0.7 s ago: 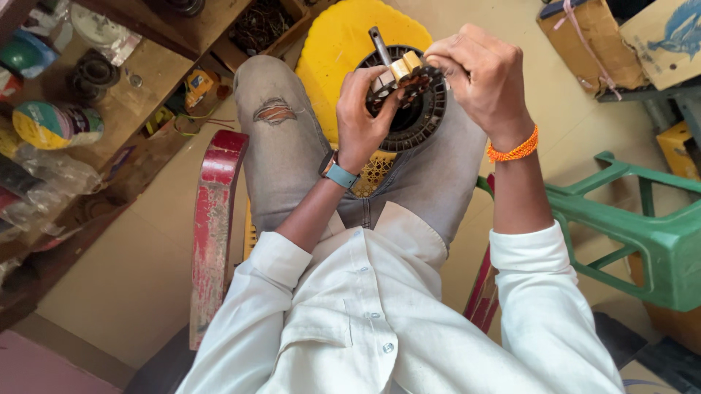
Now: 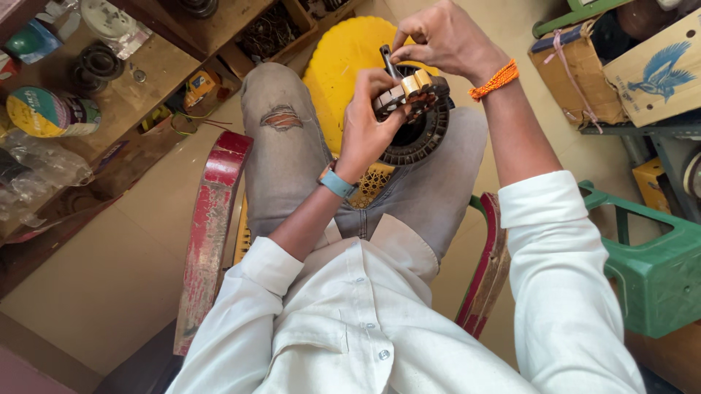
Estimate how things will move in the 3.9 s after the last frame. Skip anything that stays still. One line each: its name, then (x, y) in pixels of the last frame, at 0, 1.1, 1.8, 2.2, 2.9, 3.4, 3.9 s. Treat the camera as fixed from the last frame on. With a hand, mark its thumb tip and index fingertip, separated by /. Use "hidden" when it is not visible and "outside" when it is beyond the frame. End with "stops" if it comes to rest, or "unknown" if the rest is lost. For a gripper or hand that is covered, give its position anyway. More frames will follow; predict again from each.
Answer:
small motor stator with yellow insulation: (410, 94) (396, 104) (414, 123) (412, 121) (404, 103) (392, 103) (402, 113)
left hand: (409, 107)/(388, 76) (398, 112)/(368, 59) (416, 135)/(409, 106) (409, 131)/(396, 112) (402, 116)/(386, 91) (378, 92)/(376, 60) (388, 112)/(389, 91)
right hand: (392, 56)/(394, 47) (413, 102)/(420, 96) (436, 159)/(438, 158) (453, 107)/(462, 114) (380, 58)/(385, 50) (380, 67)/(393, 61) (412, 136)/(414, 137)

